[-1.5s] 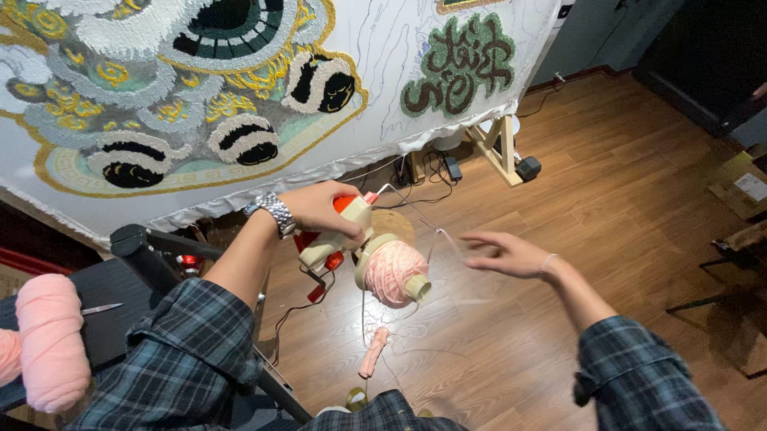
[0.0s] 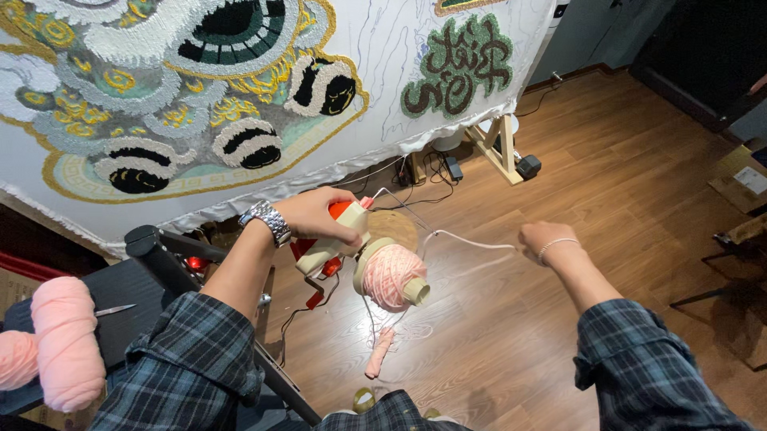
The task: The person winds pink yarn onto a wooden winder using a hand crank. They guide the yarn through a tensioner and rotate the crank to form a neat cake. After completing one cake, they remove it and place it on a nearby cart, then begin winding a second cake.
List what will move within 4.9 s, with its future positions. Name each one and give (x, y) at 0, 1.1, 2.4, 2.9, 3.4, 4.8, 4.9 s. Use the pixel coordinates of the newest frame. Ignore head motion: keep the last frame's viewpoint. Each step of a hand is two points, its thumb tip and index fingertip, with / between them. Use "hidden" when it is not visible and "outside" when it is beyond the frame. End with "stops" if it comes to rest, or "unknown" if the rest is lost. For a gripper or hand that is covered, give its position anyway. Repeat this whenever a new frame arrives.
cream and red yarn winder with pink yarn cake: (352, 244) (352, 246) (364, 259) (371, 274) (375, 278) (386, 231) (385, 233)
left hand: (357, 244)/(358, 220) (355, 244)/(352, 221) (362, 233)/(361, 242) (369, 243)/(369, 270) (371, 242)/(383, 265) (371, 227)/(367, 222) (376, 228)/(361, 225)
right hand: (508, 252)/(508, 239) (494, 254)/(487, 229) (443, 226)/(427, 232) (436, 235)/(422, 236) (439, 255)/(431, 238) (448, 233)/(443, 232) (446, 233)/(446, 234)

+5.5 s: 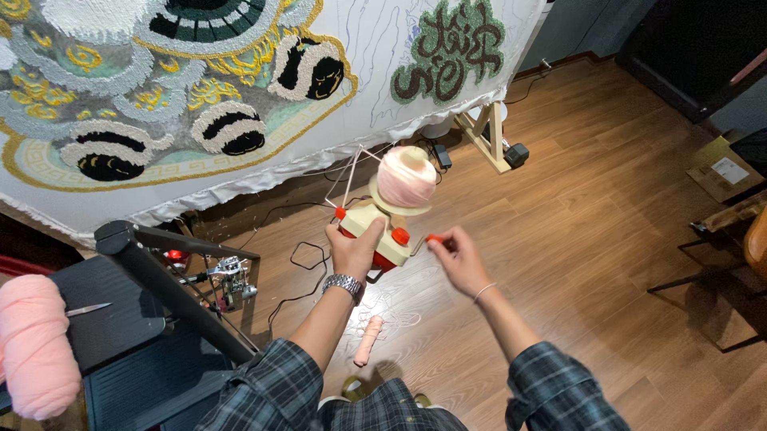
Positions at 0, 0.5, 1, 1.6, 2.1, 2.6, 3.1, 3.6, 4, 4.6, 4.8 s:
cream and red yarn winder with pink yarn cake: (383, 218) (385, 215) (384, 211) (393, 195) (398, 195) (405, 198) (404, 203) (421, 203) (413, 198) (415, 200) (410, 194)
left hand: (382, 222)/(349, 221) (384, 215)/(352, 212) (384, 214)/(348, 212) (398, 194)/(361, 191) (406, 198)/(368, 191) (410, 202)/(372, 196) (410, 205)/(375, 201) (429, 207)/(392, 201) (421, 198)/(384, 191) (423, 203)/(386, 196) (417, 195)/(381, 191)
right hand: (428, 242)/(432, 240) (402, 280)/(407, 279) (400, 286)/(404, 285) (433, 254)/(434, 252) (456, 230)/(460, 229) (415, 276)/(423, 275) (462, 246)/(465, 246) (452, 254)/(455, 251) (454, 265)/(456, 262) (481, 234)/(483, 233) (435, 270)/(439, 270)

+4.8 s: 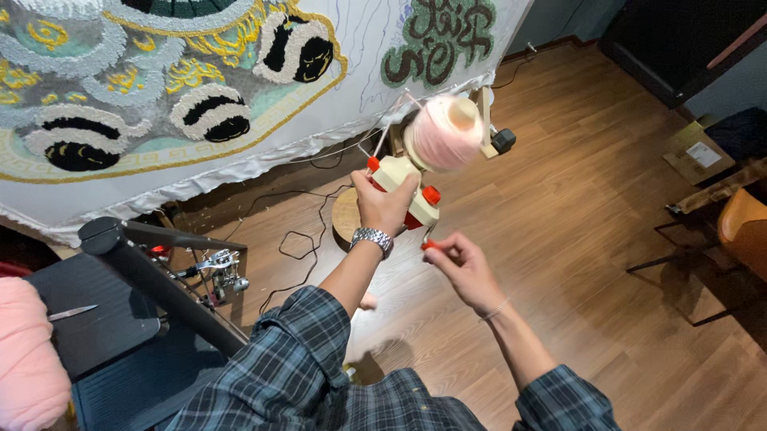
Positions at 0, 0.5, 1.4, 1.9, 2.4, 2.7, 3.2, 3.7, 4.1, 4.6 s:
cream and red yarn winder with pink yarn cake: (407, 176) (404, 187) (402, 184) (414, 193) (414, 189) (408, 187) (414, 192) (405, 184) (411, 198) (399, 192)
left hand: (416, 177)/(378, 173) (410, 189)/(374, 184) (410, 185)/(375, 180) (421, 196)/(383, 188) (425, 193)/(388, 186) (418, 190)/(378, 182) (424, 197)/(385, 189) (413, 187)/(374, 176) (420, 200)/(382, 192) (404, 192)/(368, 186)
right hand: (434, 253)/(438, 253) (471, 220)/(471, 219) (431, 258)/(433, 257) (469, 223)/(472, 221) (438, 246)/(445, 242) (466, 225)/(472, 222) (436, 248)/(442, 240) (418, 266)/(427, 263) (451, 235)/(456, 230) (411, 273)/(420, 270)

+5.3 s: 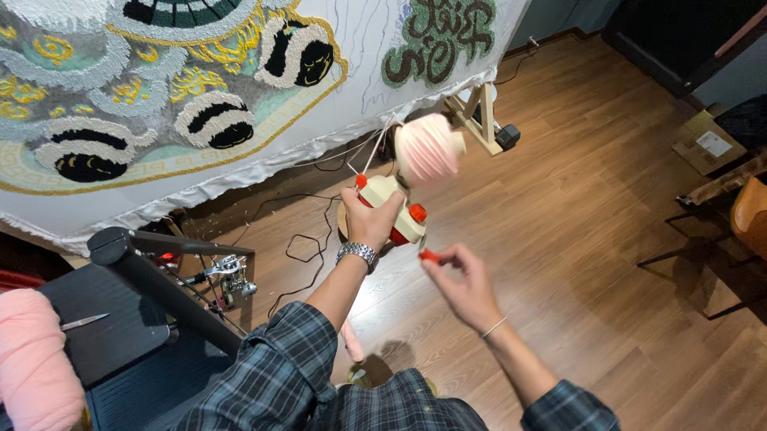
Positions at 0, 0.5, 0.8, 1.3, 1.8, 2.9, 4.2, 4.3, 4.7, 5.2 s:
cream and red yarn winder with pink yarn cake: (394, 194) (410, 201) (401, 199) (410, 205) (403, 199) (398, 203) (398, 213) (398, 208) (389, 197) (401, 209)
left hand: (401, 192)/(366, 189) (416, 203)/(382, 197) (407, 201)/(370, 194) (416, 206)/(384, 200) (409, 201)/(378, 194) (404, 204)/(370, 197) (403, 213)/(376, 209) (400, 208)/(375, 204) (392, 197)/(361, 190) (402, 208)/(374, 202)
right hand: (425, 266)/(432, 263) (463, 231)/(469, 229) (439, 264)/(446, 260) (432, 264)/(440, 260) (467, 233)/(476, 232) (431, 271)/(438, 268) (439, 252)/(445, 250) (453, 238)/(459, 236) (422, 265)/(426, 261) (460, 232)/(467, 231)

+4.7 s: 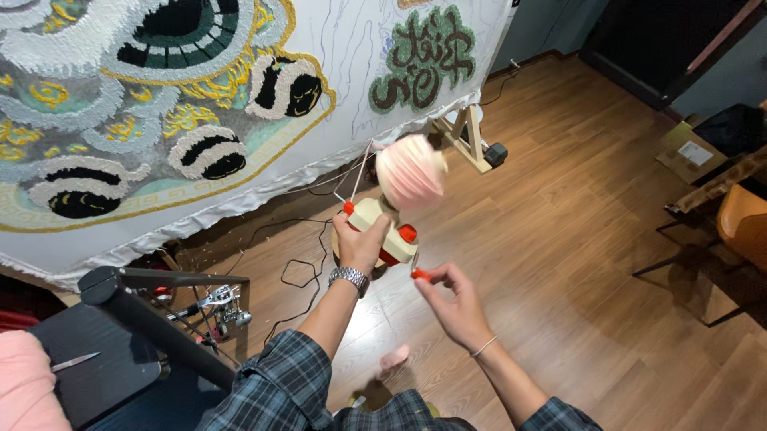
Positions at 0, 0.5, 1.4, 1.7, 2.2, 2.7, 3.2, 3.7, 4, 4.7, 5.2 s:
cream and red yarn winder with pink yarn cake: (385, 218) (397, 229) (394, 231) (400, 228) (389, 229) (399, 233) (390, 226) (393, 231) (395, 230) (396, 233) (388, 226)
left hand: (387, 217)/(357, 211) (398, 228)/(370, 223) (397, 232)/(368, 228) (402, 231)/(375, 222) (393, 229)/(362, 223) (403, 236)/(376, 228) (392, 228)/(359, 222) (395, 234)/(369, 227) (395, 231)/(368, 223) (398, 238)/(370, 227) (391, 229)/(359, 221)
right hand: (420, 284)/(424, 280) (457, 249)/(464, 248) (454, 261)/(461, 258) (411, 305)/(418, 302) (448, 267)/(454, 266) (419, 301)/(425, 298) (444, 270)/(449, 267) (418, 294)/(422, 290) (453, 254)/(459, 252) (435, 267)/(441, 265) (429, 288)/(436, 285)

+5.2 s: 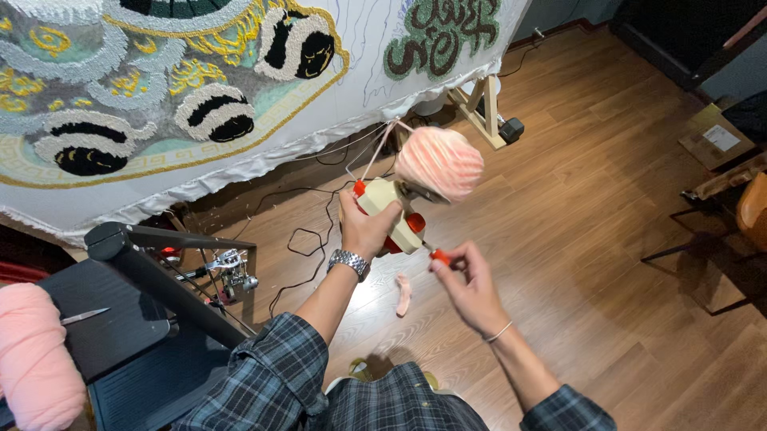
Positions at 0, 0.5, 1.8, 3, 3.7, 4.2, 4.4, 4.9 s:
cream and red yarn winder with pink yarn cake: (395, 201) (413, 208) (408, 205) (404, 205) (401, 201) (414, 203) (415, 207) (398, 201)
left hand: (398, 204)/(366, 195) (417, 214)/(390, 201) (413, 208)/(384, 195) (409, 209)/(380, 200) (406, 207)/(377, 198) (419, 209)/(390, 193) (423, 212)/(388, 195) (404, 210)/(368, 191)
right hand: (435, 265)/(441, 262) (446, 250)/(453, 247) (475, 233)/(481, 230) (433, 280)/(436, 277) (465, 241)/(470, 237) (433, 266)/(433, 258) (459, 238)/(464, 236) (424, 277)/(431, 273)

